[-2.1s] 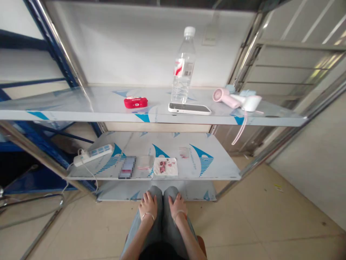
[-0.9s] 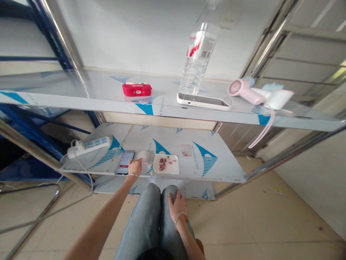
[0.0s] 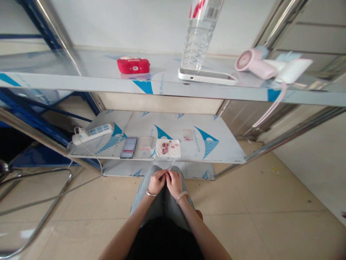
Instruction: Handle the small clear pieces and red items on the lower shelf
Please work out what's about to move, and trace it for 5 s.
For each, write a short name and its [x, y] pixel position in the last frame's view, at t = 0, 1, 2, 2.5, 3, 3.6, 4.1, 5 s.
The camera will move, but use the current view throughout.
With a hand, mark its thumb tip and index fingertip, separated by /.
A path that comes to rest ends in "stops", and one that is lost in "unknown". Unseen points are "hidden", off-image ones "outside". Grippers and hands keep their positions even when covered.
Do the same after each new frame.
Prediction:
small clear zip bag: [165, 171] [166, 172] [163, 178] [163, 178] [163, 182] [163, 177] [165, 176] [170, 187]
left hand: [164, 175]/[168, 170] [168, 172]/[163, 179] [167, 177]/[165, 182] [164, 176]/[162, 179] [163, 178]/[159, 182] [165, 174]/[161, 181] [168, 182]/[168, 187] [174, 189]/[178, 177]
right hand: [167, 174]/[165, 174] [167, 171]/[166, 176] [163, 177]/[162, 181] [162, 175]/[163, 179] [163, 178]/[163, 181] [164, 178]/[166, 179] [169, 181]/[166, 175] [174, 186]/[169, 185]

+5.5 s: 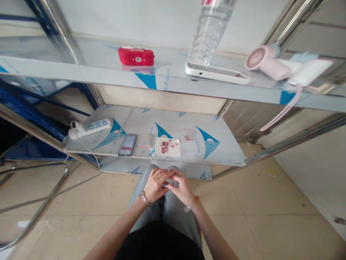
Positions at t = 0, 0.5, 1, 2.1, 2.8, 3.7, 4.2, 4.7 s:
small clear zip bag: [169, 181] [161, 167] [156, 158] [160, 150] stops
left hand: [171, 184]/[175, 174] [167, 172]/[164, 161] [161, 156]/[161, 150] [164, 149]/[165, 143] [163, 146]/[164, 141] [164, 145]/[164, 140] [163, 145]/[164, 140] [165, 146]/[166, 140]
right hand: [167, 183]/[165, 178] [173, 157]/[172, 158] [176, 145]/[177, 146] [165, 140]/[166, 142] unknown

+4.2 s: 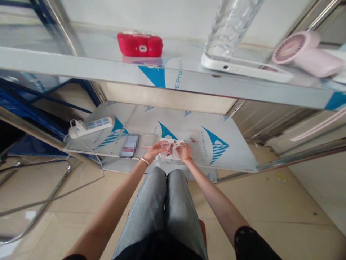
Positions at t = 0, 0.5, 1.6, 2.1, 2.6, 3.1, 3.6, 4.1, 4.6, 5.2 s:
small clear zip bag: [164, 152] [166, 153] [163, 151] [166, 152] [165, 152] [166, 152] [166, 152] [164, 152] [163, 151] [170, 156]
left hand: [168, 149]/[169, 143] [170, 150]/[172, 143] [168, 150]/[169, 143] [169, 152]/[170, 143] [169, 151]/[170, 142] [169, 152]/[170, 143] [170, 151]/[172, 143] [168, 151]/[168, 143] [167, 151]/[168, 143] [173, 156]/[174, 146]
right hand: [177, 148]/[176, 149] [172, 140]/[173, 141] [173, 140]/[174, 141] [174, 141]/[172, 141] [178, 149]/[178, 149] [179, 144]/[178, 145] [170, 143]/[171, 142] [176, 143]/[175, 140] [176, 142]/[175, 140] [174, 147]/[174, 143]

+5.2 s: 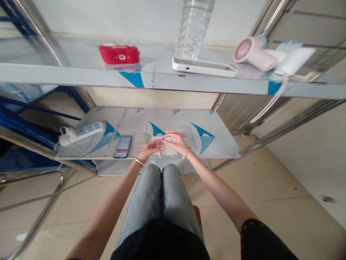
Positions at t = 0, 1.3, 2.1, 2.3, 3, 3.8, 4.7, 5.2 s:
small clear zip bag: [161, 149] [172, 189] [171, 182] [175, 196] [186, 217] [186, 199] [183, 195] [182, 193]
left hand: [163, 148]/[164, 140] [171, 174]/[179, 171] [163, 175]/[162, 175] [169, 192]/[167, 187] [185, 205]/[184, 200] [184, 186]/[182, 184] [182, 186]/[181, 180] [178, 183]/[178, 182]
right hand: [163, 140]/[163, 138] [185, 176]/[182, 171] [184, 175]/[181, 172] [186, 187]/[182, 181] [198, 204]/[192, 199] [197, 187]/[191, 182] [189, 184]/[185, 179] [182, 183]/[180, 179]

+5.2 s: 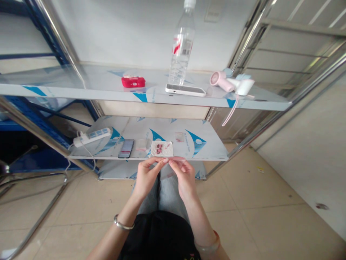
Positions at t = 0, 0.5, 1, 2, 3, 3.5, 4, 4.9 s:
small clear zip bag: [170, 167] [166, 166] [165, 167] [159, 167] [179, 141] [181, 137] stops
left hand: [167, 159]/[168, 161] [161, 157]/[162, 159] [160, 157]/[160, 160] [157, 156]/[158, 158] [177, 145]/[176, 143] [180, 133]/[181, 135] [175, 139]/[175, 136] [142, 149]/[135, 144]
right hand: [170, 160]/[169, 159] [170, 156]/[169, 157] [174, 157]/[171, 158] [163, 173]/[162, 170] [183, 144]/[181, 143] [184, 142]/[184, 140] [182, 142]/[183, 138] [169, 165]/[169, 160]

